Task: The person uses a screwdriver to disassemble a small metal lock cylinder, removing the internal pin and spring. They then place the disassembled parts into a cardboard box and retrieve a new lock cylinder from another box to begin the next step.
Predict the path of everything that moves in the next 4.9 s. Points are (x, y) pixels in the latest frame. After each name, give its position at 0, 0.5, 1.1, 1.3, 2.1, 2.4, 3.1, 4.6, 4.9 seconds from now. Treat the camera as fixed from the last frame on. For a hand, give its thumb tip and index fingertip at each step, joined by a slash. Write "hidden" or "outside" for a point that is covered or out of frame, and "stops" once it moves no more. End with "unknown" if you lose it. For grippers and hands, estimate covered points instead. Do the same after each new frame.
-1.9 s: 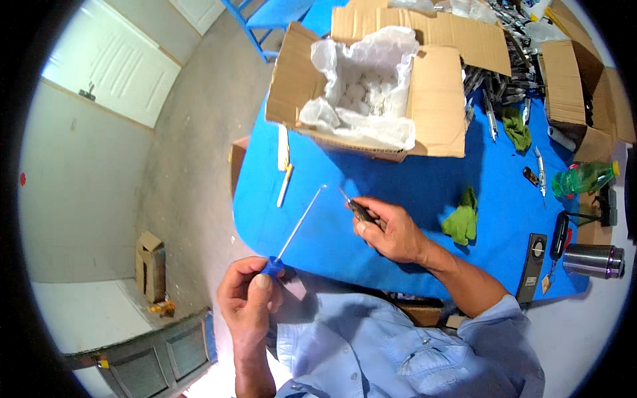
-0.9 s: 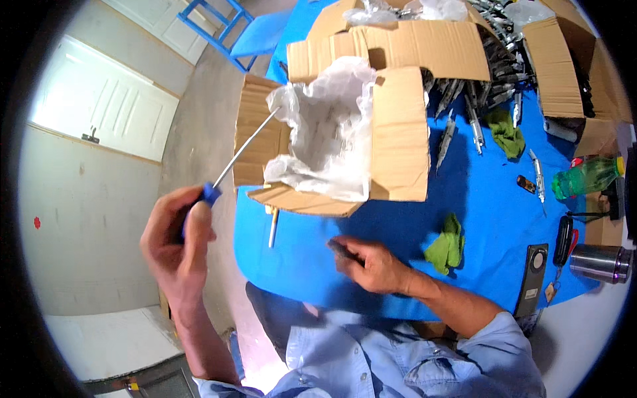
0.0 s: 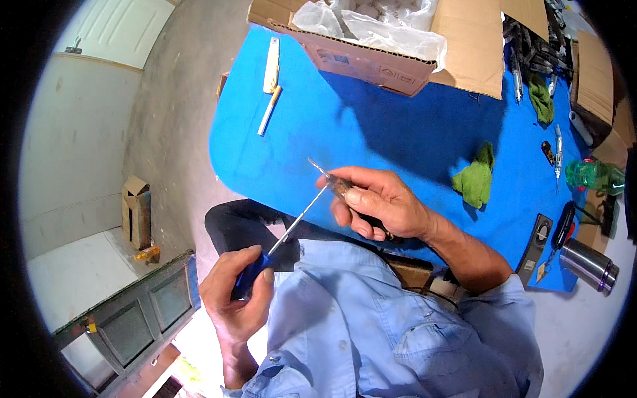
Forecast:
dark metal lock cylinder with thin rod: (356, 203) (358, 205) (355, 203) (355, 203) (355, 202) (355, 202) (353, 200) (344, 197) (342, 199)
left hand: (263, 273)/(255, 253) (270, 276)/(266, 252) (271, 274)/(268, 251) (270, 275)/(266, 251) (271, 273)/(269, 251) (272, 273)/(270, 252) (270, 280)/(278, 262) (281, 268)/(278, 249) (264, 253)/(277, 251)
right hand: (348, 194)/(322, 184) (345, 197)/(321, 185) (342, 198)/(318, 178) (341, 198)/(318, 174) (342, 199)/(318, 175) (341, 199)/(319, 174) (345, 189)/(322, 169) (336, 198)/(331, 177) (335, 198)/(330, 176)

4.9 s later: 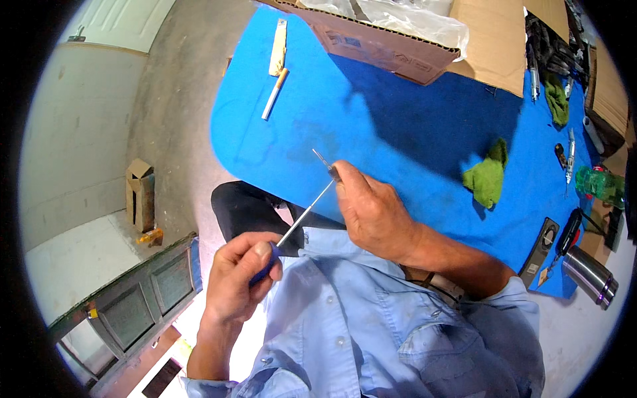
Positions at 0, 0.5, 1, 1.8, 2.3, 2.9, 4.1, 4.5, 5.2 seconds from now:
left hand: (264, 244)/(278, 241) (279, 258)/(270, 247) (276, 257)/(272, 246) (277, 255)/(263, 243) (271, 250)/(268, 238) (257, 234)/(271, 240) (272, 252)/(268, 239) (255, 230)/(274, 244) (274, 256)/(269, 241)

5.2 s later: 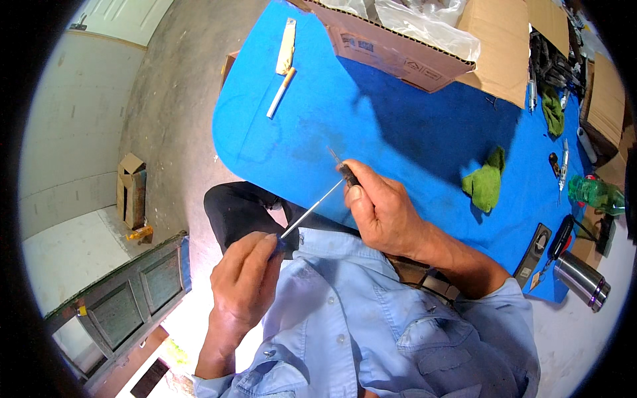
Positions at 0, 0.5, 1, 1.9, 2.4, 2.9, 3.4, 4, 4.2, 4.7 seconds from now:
blue-handled screwdriver: (289, 231) (287, 232) (288, 230) (287, 233) (290, 233) (288, 235) (285, 233) (284, 229) (290, 233) (287, 251)
dark metal lock cylinder with thin rod: (358, 190) (357, 192) (354, 194) (359, 191) (354, 193) (357, 193) (357, 192) (353, 194) (360, 188) (373, 178)
left hand: (275, 256)/(272, 240) (271, 253)/(270, 239) (262, 229)/(276, 232) (267, 256)/(271, 240) (262, 233)/(282, 239) (278, 265)/(265, 246) (269, 254)/(269, 241) (264, 238)/(262, 233) (280, 258)/(270, 241) (286, 271)/(277, 260)
right hand: (354, 191)/(345, 165) (354, 193)/(344, 167) (351, 195)/(341, 169) (353, 194)/(346, 171) (350, 195)/(341, 169) (353, 193)/(342, 168) (351, 196)/(344, 169) (350, 196)/(338, 171) (358, 191)/(346, 173) (371, 183)/(352, 164)

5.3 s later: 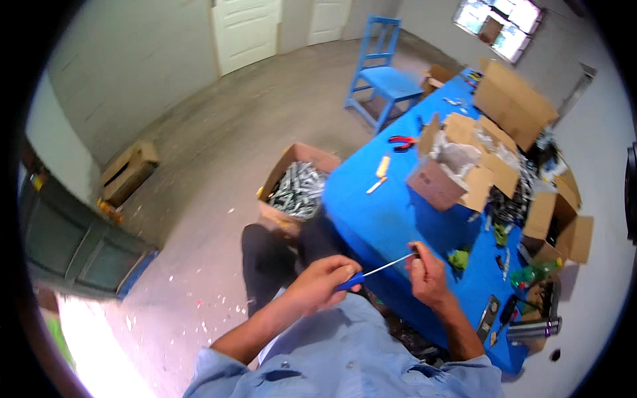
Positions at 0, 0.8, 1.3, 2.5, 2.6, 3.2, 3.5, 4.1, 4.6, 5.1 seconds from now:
blue-handled screwdriver: (370, 273) (357, 251) (359, 243) (365, 230) (366, 232) (359, 239) (372, 239) (366, 240) stops
dark metal lock cylinder with thin rod: (417, 259) (402, 236) (398, 232) (401, 224) (398, 225) (397, 228) stops
left hand: (356, 270)/(359, 271) (335, 273)/(342, 263) (345, 254)/(349, 242) (351, 241)/(357, 232) (354, 242)/(359, 232) (353, 250)/(347, 238) (359, 250)/(365, 238) (354, 238)/(354, 243) (359, 252)/(349, 242) (350, 232)/(353, 242)
right hand: (414, 260)/(408, 246) (400, 241)/(394, 227) (396, 234)/(391, 220) (399, 224)/(396, 211) (397, 225)/(393, 213) (396, 229)/(391, 218) stops

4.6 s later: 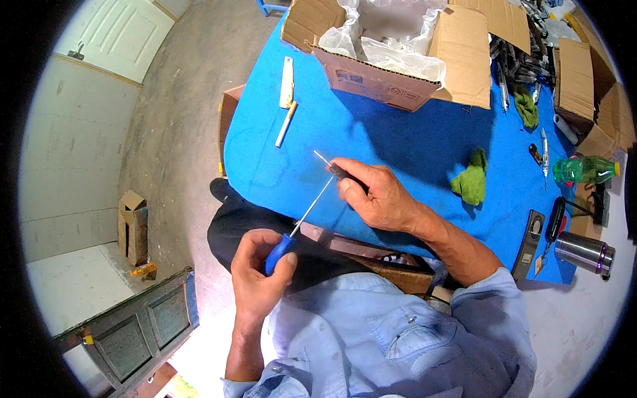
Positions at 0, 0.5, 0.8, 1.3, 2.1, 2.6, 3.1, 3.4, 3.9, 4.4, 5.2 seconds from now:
left hand: (293, 253)/(278, 241) (266, 237)/(285, 235) (291, 254)/(278, 240) (279, 243)/(282, 233) (280, 244)/(282, 232) (289, 247)/(281, 236) (278, 240)/(282, 230) (283, 244)/(281, 231) (277, 241)/(281, 231) (291, 251)/(279, 236) (291, 248)/(285, 235)

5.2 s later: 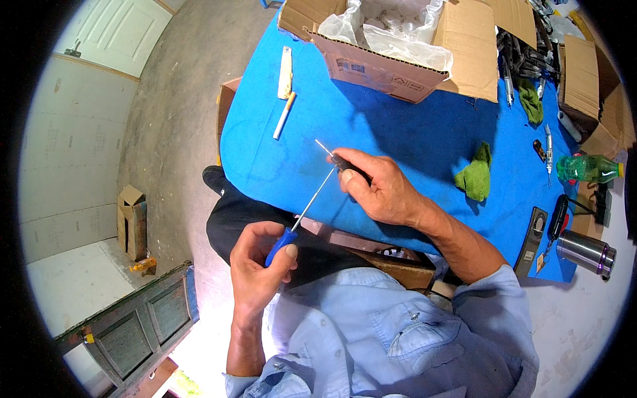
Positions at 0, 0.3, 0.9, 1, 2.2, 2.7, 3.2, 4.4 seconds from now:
blue-handled screwdriver: (299, 219) (298, 220) (285, 188) (291, 174) (341, 143) stops
dark metal lock cylinder with thin rod: (351, 172) (353, 170) (369, 176) (371, 175) (366, 175) (366, 178) (372, 175) (385, 184)
left hand: (289, 243)/(283, 230) (286, 241)/(285, 229) (279, 204)/(276, 194) (285, 191)/(277, 179) (334, 156)/(332, 159) (307, 153)/(315, 170) (314, 134)/(323, 151) (339, 161)/(339, 162)
right hand: (347, 175)/(334, 160) (347, 175)/(336, 161) (358, 155)/(340, 152) (359, 153)/(340, 150) (348, 167)/(331, 152) (349, 164)/(331, 150) (361, 148)/(335, 145) (360, 162)/(351, 166)

